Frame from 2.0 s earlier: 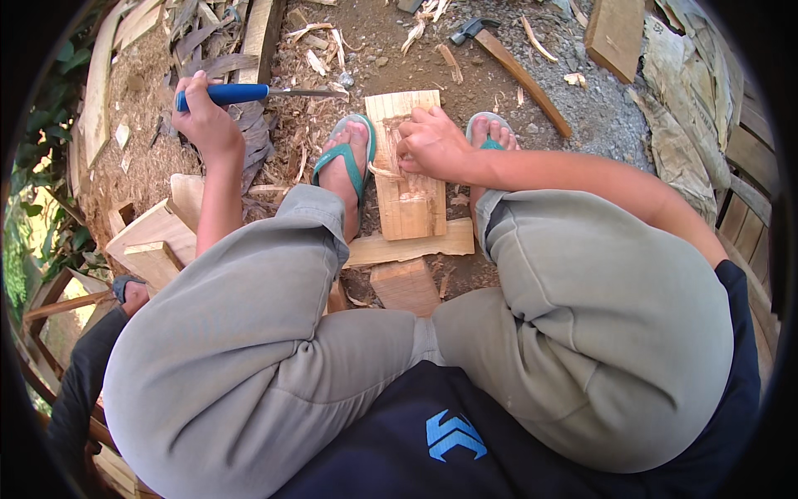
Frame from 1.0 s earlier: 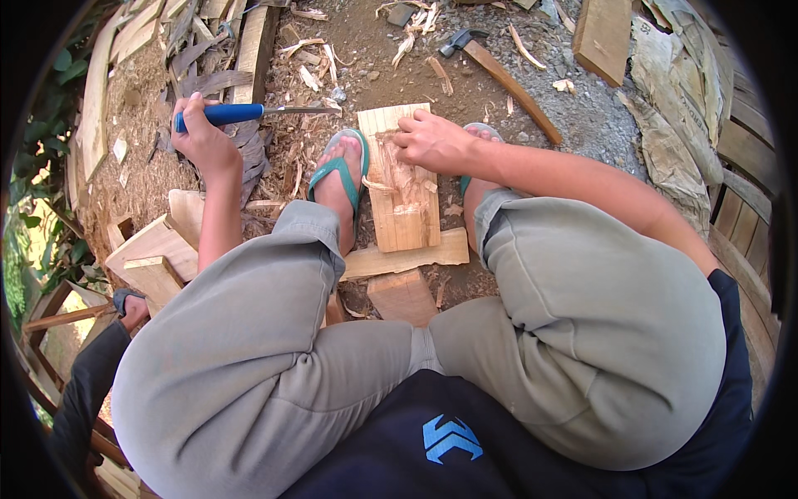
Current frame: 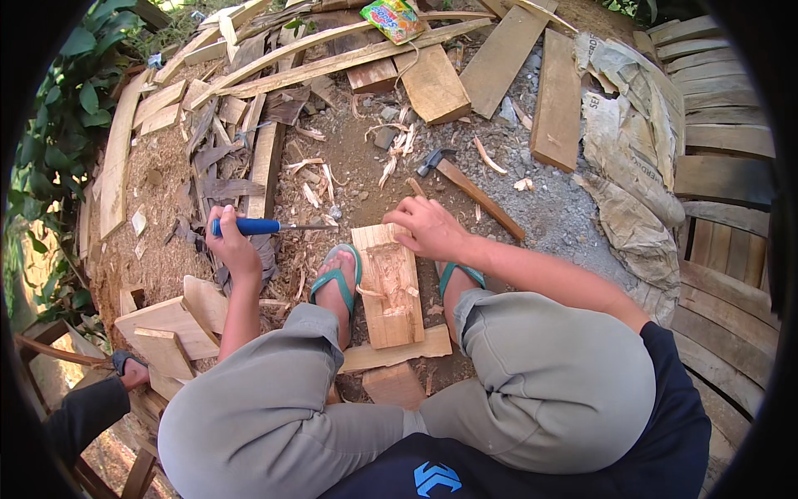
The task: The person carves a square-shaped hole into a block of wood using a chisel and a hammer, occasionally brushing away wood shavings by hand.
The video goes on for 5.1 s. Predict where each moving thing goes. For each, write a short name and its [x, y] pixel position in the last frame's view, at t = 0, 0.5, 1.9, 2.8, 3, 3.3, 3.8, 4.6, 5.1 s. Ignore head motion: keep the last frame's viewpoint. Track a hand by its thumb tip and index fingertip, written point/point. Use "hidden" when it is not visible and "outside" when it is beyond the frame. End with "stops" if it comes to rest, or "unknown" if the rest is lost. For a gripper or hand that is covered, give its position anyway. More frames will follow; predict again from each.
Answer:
blue-handled chisel: [273, 226] [276, 229] [280, 228] [355, 224] [354, 226] [354, 221] [381, 211] stops
wooden-handled claw hammer: [474, 192] [474, 192] [474, 192] [472, 190] [472, 186] [471, 184] [453, 175] [431, 185] [484, 158]
small pale wood shaving: hidden hidden [484, 146] [478, 214] stops
left hand: [227, 205]/[236, 224] [230, 209]/[238, 225] [230, 208]/[240, 225] [339, 177]/[333, 201] [342, 183]/[334, 205] [345, 180]/[336, 202] [390, 178]/[374, 190] [396, 179]/[385, 196] [398, 180]/[385, 198]
right hand: [402, 236]/[396, 226] [401, 276]/[402, 273] [462, 171]/[469, 171] [484, 206]/[489, 186] [484, 203]/[492, 185] [488, 194]/[488, 185] [460, 168]/[455, 143] [480, 183]/[468, 159] [486, 161]/[472, 140]

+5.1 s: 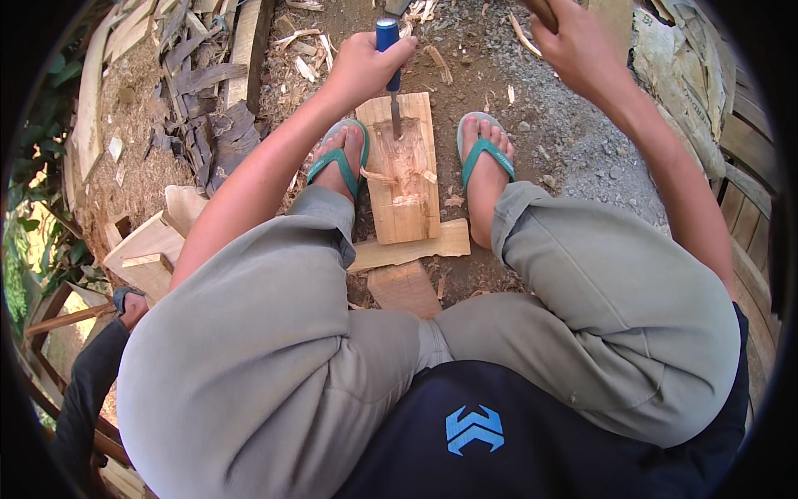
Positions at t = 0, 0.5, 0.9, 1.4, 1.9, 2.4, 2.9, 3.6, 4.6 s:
blue-handled chisel: [393, 80] [390, 82] [395, 100] [382, 76] [386, 80] [384, 81] [388, 83] stops
wooden-handled claw hammer: [540, 10] [475, 28] [526, 19] [511, 9] [442, 14] [492, 3] [470, 3] [452, 24] [441, 12]
left hand: [411, 42]/[394, 66] [409, 46]/[397, 68] [427, 85]/[401, 96] [399, 41]/[383, 56] [403, 43]/[385, 62] [402, 46]/[386, 65] [405, 51]/[387, 72] [404, 44]/[388, 65] [408, 46]/[395, 65]
right hand: [529, 30]/[511, 4] [526, 58]/[516, 40] [534, 50]/[533, 39] [518, 30]/[511, 18] [508, 30]/[495, 18] [513, 30]/[497, 23] [517, 33]/[510, 24] [513, 31]/[503, 24] [505, 25]/[491, 25]

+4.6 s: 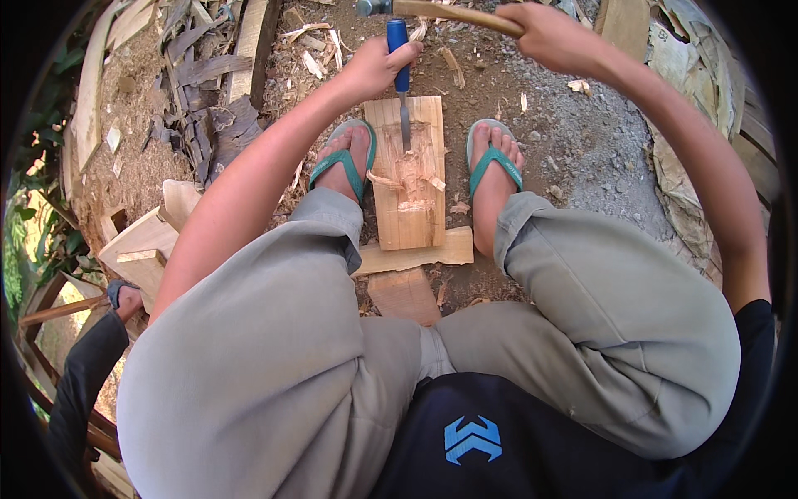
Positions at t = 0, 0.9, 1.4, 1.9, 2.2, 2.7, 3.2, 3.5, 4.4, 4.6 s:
blue-handled chisel: [401, 84] [398, 87] [399, 87] [392, 90] [401, 88] [411, 88] [395, 101] [394, 92] [400, 92] [404, 90]
wooden-handled claw hammer: [461, 15] [460, 16] [473, 14] [486, 12] [509, 13] [520, 11] [530, 10] [491, 15] [504, 14] [497, 17]
left hand: [423, 47]/[408, 66] [421, 50]/[404, 70] [421, 48]/[407, 69] [419, 49]/[405, 70] [421, 50]/[406, 71] [421, 50]/[406, 71] [416, 63]/[399, 83] [413, 54]/[396, 75] [420, 59]/[401, 78] [420, 59]/[399, 78]
right hand: [527, 34]/[511, 32] [528, 32]/[512, 32] [558, 3]/outside [519, 38]/[506, 30] [522, 36]/[509, 31] [527, 24]/[514, 13] [541, 15]/outside [529, 40]/[513, 32] [525, 43]/[495, 30] [530, 24]/[505, 12]

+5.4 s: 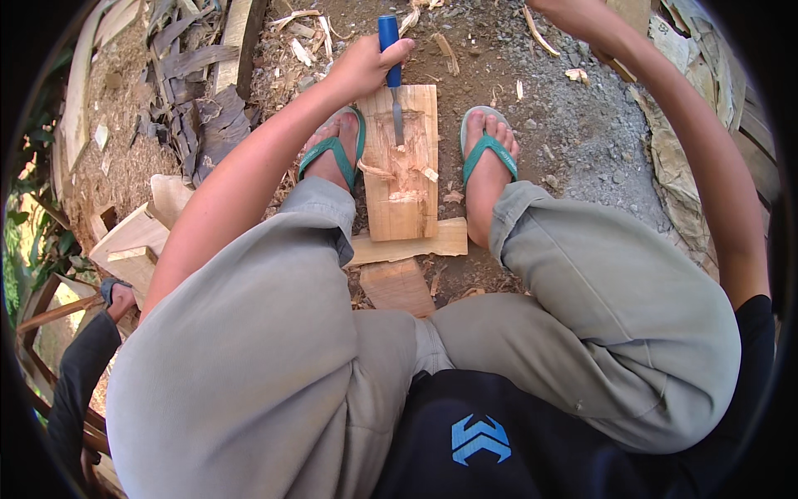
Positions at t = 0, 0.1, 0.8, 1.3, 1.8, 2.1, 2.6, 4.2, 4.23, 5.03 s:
blue-handled chisel: [393, 80] [386, 82] [387, 82] [387, 85] [383, 89] [396, 83] [394, 86] [373, 85] [374, 84] [381, 88]
wooden-handled claw hammer: [457, 14] [454, 16] outside [459, 27] outside [468, 6] outside outside outside [490, 15]
right hand: [517, 9]/[495, 1] [524, 18]/[511, 12] [533, 3]/outside [524, 40]/[509, 37] outside [523, 13]/[507, 6] [525, 27]/[509, 20] [471, 22]/[474, 24] [472, 12]/[473, 14] [511, 41]/[499, 33]

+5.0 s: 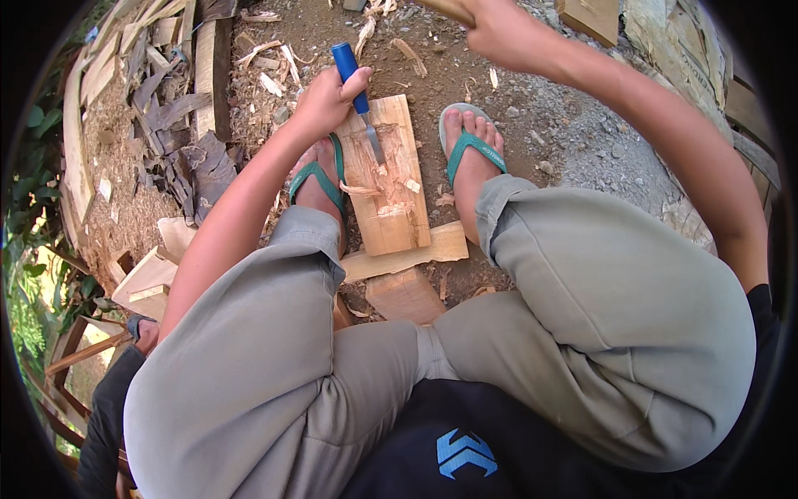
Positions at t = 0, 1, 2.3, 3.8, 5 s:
blue-handled chisel: [360, 102] [365, 107] [381, 102] [372, 111] [381, 118]
wooden-handled claw hammer: [449, 9] [420, 43] hidden [444, 20] [480, 15]
left hand: [368, 72]/[354, 94] [372, 72]/[357, 93] [398, 75]/[375, 91] [389, 82]/[363, 97] [399, 91]/[368, 99]
right hand: [476, 32]/[464, 26] [486, 55]/[459, 48] [492, 2]/[480, 2] [486, 39]/[468, 34] [503, 53]/[492, 51]

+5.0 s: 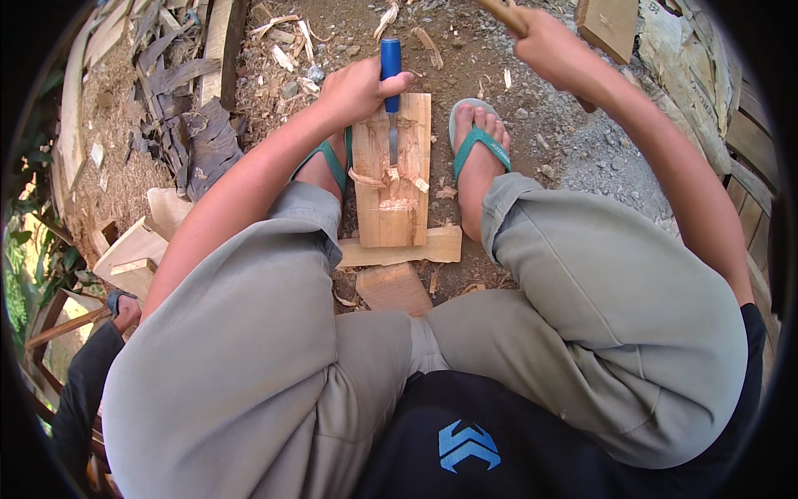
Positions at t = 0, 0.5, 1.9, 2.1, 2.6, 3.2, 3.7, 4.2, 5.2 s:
blue-handled chisel: [391, 102] [386, 132] [371, 107] [371, 107] [371, 107] [371, 107] [371, 109] [372, 114] [376, 107]
wooden-handled claw hammer: [505, 15] [532, 23] hidden hidden hidden outside outside [461, 1] [453, 16]
left hand: [414, 78]/[380, 83] [415, 137]/[378, 130] [22, 255]/[22, 224] unknown
right hand: [523, 54]/[512, 51] [529, 44]/[529, 35] unknown

